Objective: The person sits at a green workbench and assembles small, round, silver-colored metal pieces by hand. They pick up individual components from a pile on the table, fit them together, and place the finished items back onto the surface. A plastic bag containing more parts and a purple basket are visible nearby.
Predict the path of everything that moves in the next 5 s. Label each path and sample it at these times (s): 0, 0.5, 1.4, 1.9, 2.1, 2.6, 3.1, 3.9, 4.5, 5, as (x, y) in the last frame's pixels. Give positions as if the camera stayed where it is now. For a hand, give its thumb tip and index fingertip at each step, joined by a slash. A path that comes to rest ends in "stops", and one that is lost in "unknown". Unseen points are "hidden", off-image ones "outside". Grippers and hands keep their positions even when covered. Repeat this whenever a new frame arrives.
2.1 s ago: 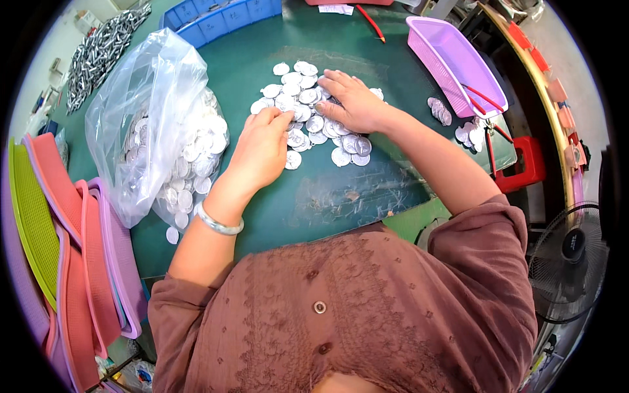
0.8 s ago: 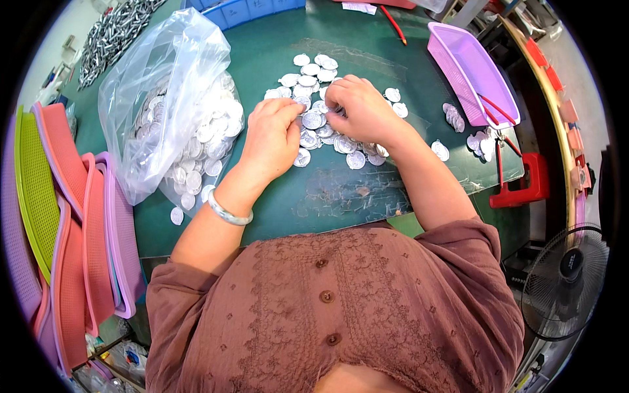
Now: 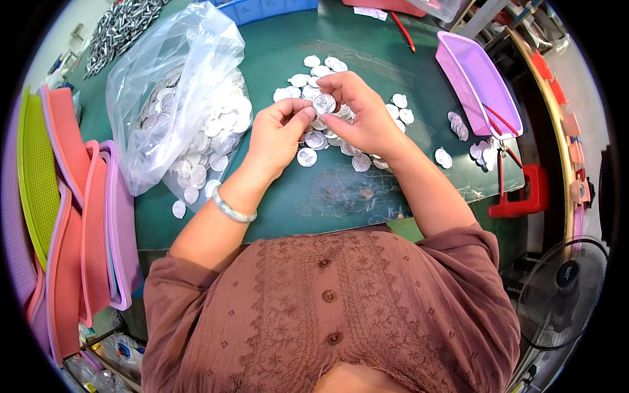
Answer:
round silver medallion: (324, 103) (312, 108) (320, 104) (318, 103) (317, 103) (314, 104) (308, 109) (292, 133) (298, 127) (303, 133)
left hand: (314, 112)/(317, 110) (299, 102)/(304, 104) (308, 112)/(313, 113) (306, 110)/(312, 113) (306, 111)/(312, 114) (298, 105)/(311, 103) (290, 99)/(305, 97) (303, 106)/(308, 111) (305, 108)/(312, 105) (303, 107)/(315, 112)
right hand: (327, 117)/(322, 86) (331, 106)/(322, 103) (335, 103)/(330, 103) (333, 102)/(328, 104) (333, 104)/(328, 103) (332, 109)/(327, 104) (336, 110)/(331, 98) (330, 117)/(333, 108) (330, 108)/(326, 101) (335, 102)/(331, 101)

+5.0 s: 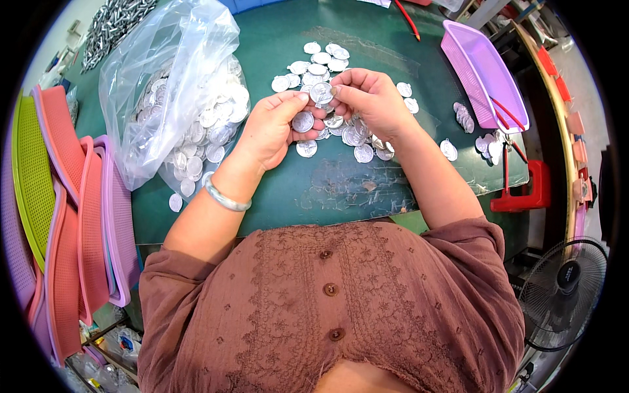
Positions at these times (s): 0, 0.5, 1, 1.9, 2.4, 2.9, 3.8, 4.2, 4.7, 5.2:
round silver medallion: (303, 122) (302, 118) (290, 119) (293, 119) (294, 120) (295, 120) (300, 126) (300, 127) hidden hidden
round silver medallion: hidden hidden (324, 106) (322, 106) (316, 97) stops
left hand: (302, 95)/(315, 101) (299, 91)/(314, 93) (298, 100)/(305, 94) (313, 102)/(315, 103) (305, 95)/(308, 95) (303, 96)/(308, 95) (312, 101)/(316, 105) stops
right hand: (336, 90)/(332, 89) (334, 98)/(328, 94) (330, 114)/(328, 97) (332, 98)/(322, 93) (334, 98)/(326, 96) stops

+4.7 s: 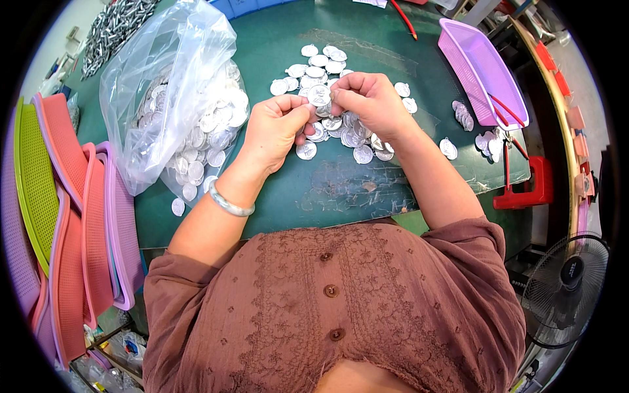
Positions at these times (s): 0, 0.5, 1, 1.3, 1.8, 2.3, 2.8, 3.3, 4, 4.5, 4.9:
round silver medallion: (318, 95) (318, 96) (315, 98) (314, 99) (311, 101) (314, 99) (315, 98) (315, 101) (319, 105) (320, 111) (320, 113)
left hand: (312, 107)/(314, 107) (312, 108)/(313, 110) (312, 108)/(315, 110) (311, 108)/(313, 112) (313, 109)/(317, 113) (305, 100)/(320, 105) (301, 94)/(319, 105) (301, 94)/(316, 103) (309, 102)/(314, 108) (311, 106)/(315, 112) (312, 107)/(316, 113)
right hand: (336, 94)/(330, 97) (334, 95)/(329, 97) (331, 101)/(330, 99) (331, 105)/(331, 100) (329, 111)/(329, 107) (328, 111)/(329, 108) (330, 103)/(330, 97) (329, 102)/(326, 97) (331, 110)/(324, 94) (330, 114)/(328, 102) (332, 115)/(332, 107)

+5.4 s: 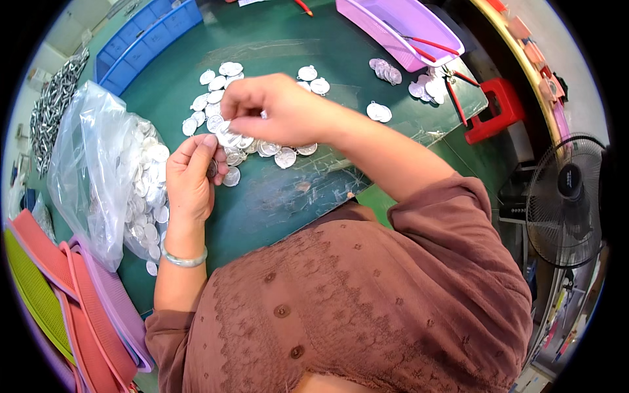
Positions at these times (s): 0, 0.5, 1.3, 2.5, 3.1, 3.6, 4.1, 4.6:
round silver medallion: (227, 133) (377, 111) (374, 116) stops
round silver medallion: hidden hidden (291, 153) (273, 155) (275, 152) (275, 148) (272, 144) (270, 143)
left hand: (209, 140)/(220, 140) (222, 142)/(235, 144) (277, 159)/(280, 152) (255, 154)/(262, 155) (255, 154)/(261, 156) (261, 156)/(267, 158) (263, 157)/(267, 155) (260, 154)/(265, 152)
right hand: (239, 125)/(238, 117) (382, 107)/(383, 100) (297, 156)/(300, 148) (288, 148)/(281, 148) (291, 145)/(288, 149) (292, 141)/(289, 146) (290, 141)/(287, 145) (286, 141)/(283, 145)

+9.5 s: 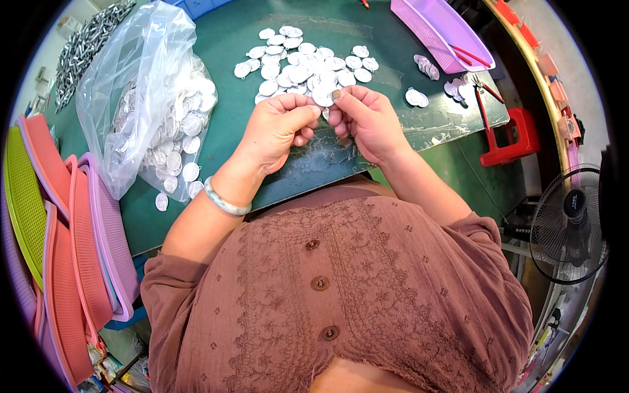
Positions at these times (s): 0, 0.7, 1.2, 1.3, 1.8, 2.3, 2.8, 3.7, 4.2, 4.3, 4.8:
round silver medallion: (324, 95) (326, 21) (296, 9) stops
round silver medallion: hidden hidden hidden hidden (296, 30) (288, 74) (290, 78) (280, 99) hidden hidden hidden
round silver medallion: hidden hidden hidden hidden hidden hidden hidden (328, 88) (313, 94) (309, 92) (303, 81)
left hand: (317, 109)/(318, 111) (289, 94)/(299, 92) (269, 86)/(279, 82) (270, 86)/(280, 83) (273, 84)/(279, 80) (274, 77)/(279, 77) (277, 78)/(282, 80) (283, 92)/(287, 80) (306, 98)/(308, 97) (302, 97)/(303, 97) (296, 91)/(298, 91)
right hand: (338, 94)/(334, 106) (330, 21)/(335, 30) (302, 10)/(308, 8) (297, 16)/(297, 13) (302, 32)/(303, 28) (299, 65)/(298, 66) (304, 69)/(301, 71) (335, 95)/(333, 78) (320, 100)/(317, 88) (315, 93)/(310, 81) (316, 83)/(309, 80)

